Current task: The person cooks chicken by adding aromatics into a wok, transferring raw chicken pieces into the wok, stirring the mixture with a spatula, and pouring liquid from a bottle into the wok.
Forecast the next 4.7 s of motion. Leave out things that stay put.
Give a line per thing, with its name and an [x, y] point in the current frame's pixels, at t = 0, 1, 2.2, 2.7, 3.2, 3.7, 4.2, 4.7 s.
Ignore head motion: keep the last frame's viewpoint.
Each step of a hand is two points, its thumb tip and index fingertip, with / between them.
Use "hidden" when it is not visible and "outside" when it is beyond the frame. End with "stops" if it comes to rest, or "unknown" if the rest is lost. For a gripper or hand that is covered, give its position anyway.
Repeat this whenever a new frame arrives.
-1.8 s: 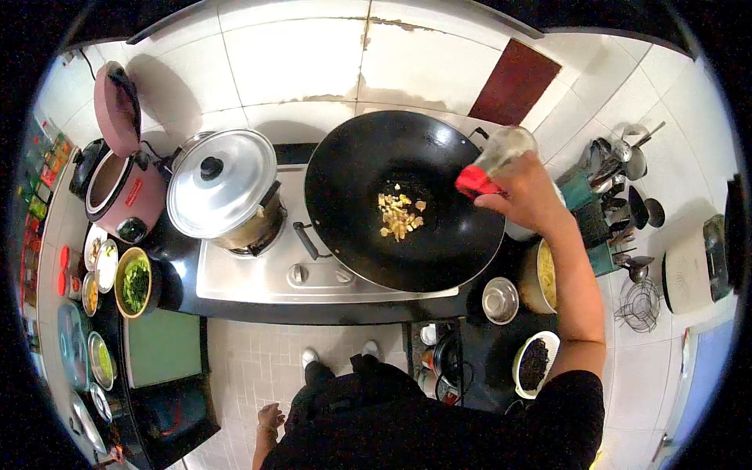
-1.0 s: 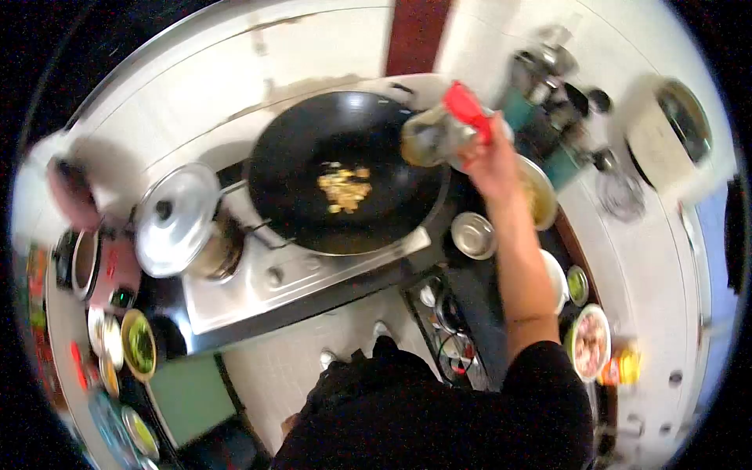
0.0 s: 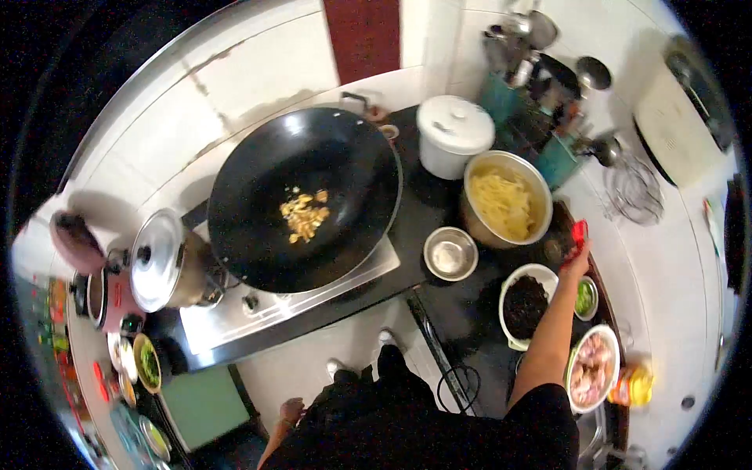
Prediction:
clear oil bottle with red cap and handle: [566, 246] [560, 231] stops
white plastic colander: [592, 368] [592, 368] [590, 370] [595, 372] [620, 378] [610, 376] [608, 380] [603, 384]
raw chicken pieces: [592, 369] [592, 369] [590, 373] [595, 374] [620, 381] [611, 378] [613, 377] [601, 389]
left hand: [304, 406]/[303, 405] [302, 420]/[304, 423] [582, 347]/[583, 338] [586, 347]/[585, 340] [609, 358]/[612, 352] [601, 367]/[604, 358] [599, 372]/[603, 364] [590, 376]/[592, 369]
right hand: [588, 240]/[579, 242] [587, 372]/[600, 366] [607, 384]/[610, 385] [610, 389]/[612, 393] [639, 391]/[643, 386] [602, 412]/[610, 394] stops

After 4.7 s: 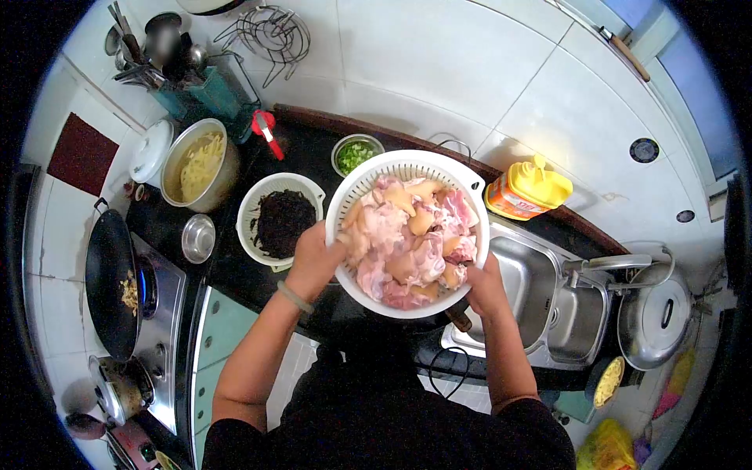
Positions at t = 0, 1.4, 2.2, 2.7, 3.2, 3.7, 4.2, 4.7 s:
white plastic colander: [407, 233] [410, 170] [364, 297] [121, 331] [71, 334] [72, 318] [55, 337] [85, 289]
raw chicken pieces: [410, 240] [457, 150] [412, 261] [201, 251] [114, 249] [118, 258] [126, 288] [126, 288]
left hand: [345, 245]/[350, 233] [350, 160]/[345, 151] [309, 299]/[310, 280] [140, 367]/[142, 360] [286, 448]/[285, 448] [284, 444]/[284, 446] [274, 437]/[280, 437] [244, 408]/[249, 410]
right hand: [458, 265]/[457, 237] [502, 214]/[502, 179] [444, 313]/[443, 287] [186, 313]/[181, 277] [97, 290]/[95, 270] [86, 259]/[74, 244] [71, 270]/[52, 266] [143, 277]/[149, 250]

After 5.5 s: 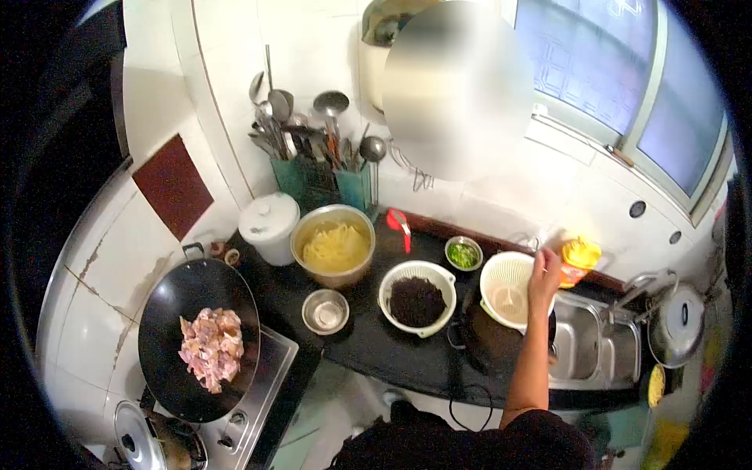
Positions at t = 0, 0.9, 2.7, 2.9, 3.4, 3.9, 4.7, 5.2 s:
raw chicken pieces: [211, 348] [211, 348] [187, 372] [179, 362] [169, 361] [163, 357] [175, 363] [172, 369]
long-handled dark spatula: hidden [380, 60] [217, 367] [206, 361] [221, 349] [206, 337] [199, 320] [191, 294]
left hand: [321, 448]/[326, 450] [335, 447]/[336, 446] [180, 430]/[186, 431] stops
right hand: [537, 254]/[542, 250] [387, 73]/[390, 83] [229, 370]/[225, 361] [213, 366]/[216, 363] [227, 321]/[232, 315] [220, 335]/[220, 331] [214, 317]/[213, 311] [207, 272]/[207, 270]

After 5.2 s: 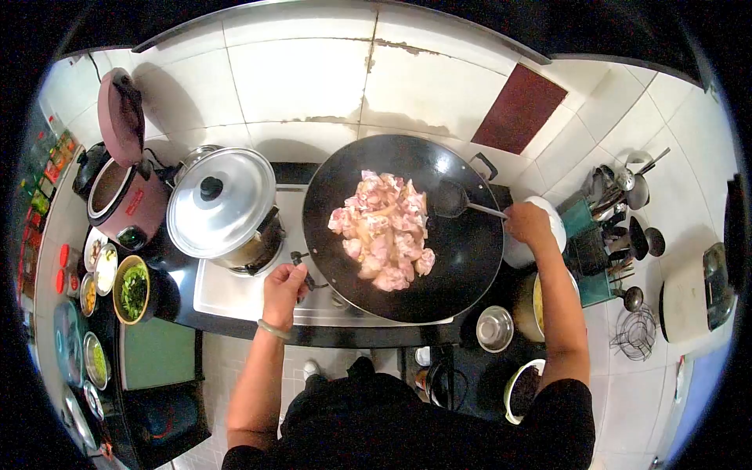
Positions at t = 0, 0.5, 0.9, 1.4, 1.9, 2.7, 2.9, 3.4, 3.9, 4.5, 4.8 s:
raw chicken pieces: [383, 228] [378, 246] [371, 269] [382, 244] [396, 240] [396, 240] [389, 239] [384, 229] [381, 230] [386, 241] [399, 249]
long-handled dark spatula: [469, 206] [398, 207] [448, 283] [429, 260] [495, 242] [493, 252] [463, 263] [428, 231] [469, 225] [379, 235] [459, 272]
right hand: [509, 221]/[506, 216] [445, 213]/[423, 206] [526, 317]/[502, 292] [441, 279]/[438, 264] [523, 259]/[517, 256] [534, 255]/[535, 259] [494, 263]/[492, 265] [452, 257]/[447, 241] [498, 233]/[500, 234] [432, 246]/[419, 239] [520, 304]/[493, 285]

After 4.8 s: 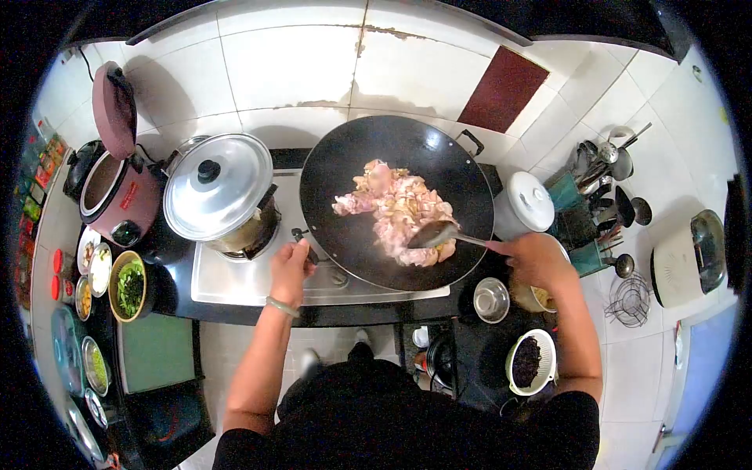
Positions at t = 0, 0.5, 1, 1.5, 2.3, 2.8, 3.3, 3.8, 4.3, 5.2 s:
raw chicken pieces: [399, 213] [397, 203] [392, 197] [389, 190] [386, 187] [386, 208] [389, 217] [403, 220] [390, 195] [378, 192]
long-handled dark spatula: [456, 235] [424, 242] [490, 242] [452, 211] [428, 192] [471, 190] [383, 188] [483, 261] [442, 210] [429, 198]
right hand: [517, 262]/[489, 245] [445, 262]/[437, 248] [534, 258]/[523, 245] [486, 236]/[479, 223] [451, 208]/[442, 198] [498, 195]/[498, 197] [418, 191]/[409, 188] [534, 277]/[516, 265] [466, 235]/[458, 220] [448, 212]/[438, 202]

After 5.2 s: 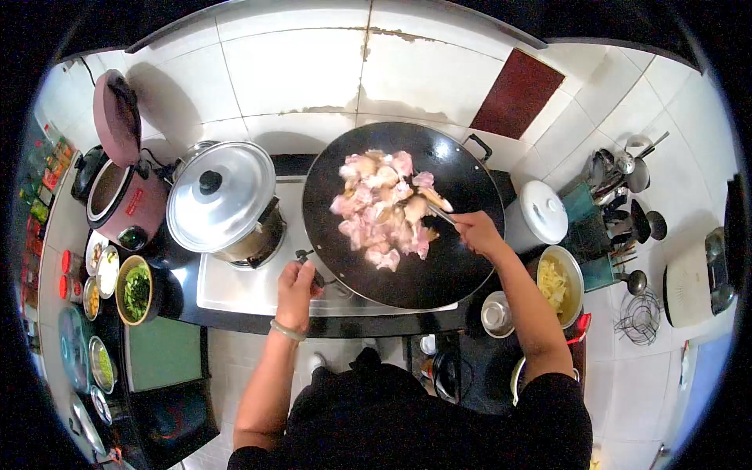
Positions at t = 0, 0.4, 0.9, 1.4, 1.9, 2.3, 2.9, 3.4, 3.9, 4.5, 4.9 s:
raw chicken pieces: [383, 207] [387, 217] [381, 211] [395, 214] [395, 213] [393, 217] [401, 219] [383, 213] [387, 223] [406, 204] [406, 204]
long-handled dark spatula: [437, 211] [474, 226] [413, 241] [465, 241] [457, 197] [442, 208] [496, 231] [417, 207] [409, 245] [509, 213] [459, 179]
right hand: [457, 226]/[447, 216] [514, 231]/[502, 224] [416, 244]/[407, 240] [481, 254]/[472, 258] [483, 239]/[475, 221] [486, 244]/[475, 225] [521, 231]/[520, 231] [451, 230]/[441, 218] [452, 269]/[439, 255] [535, 229]/[534, 227] [477, 180]/[479, 182]

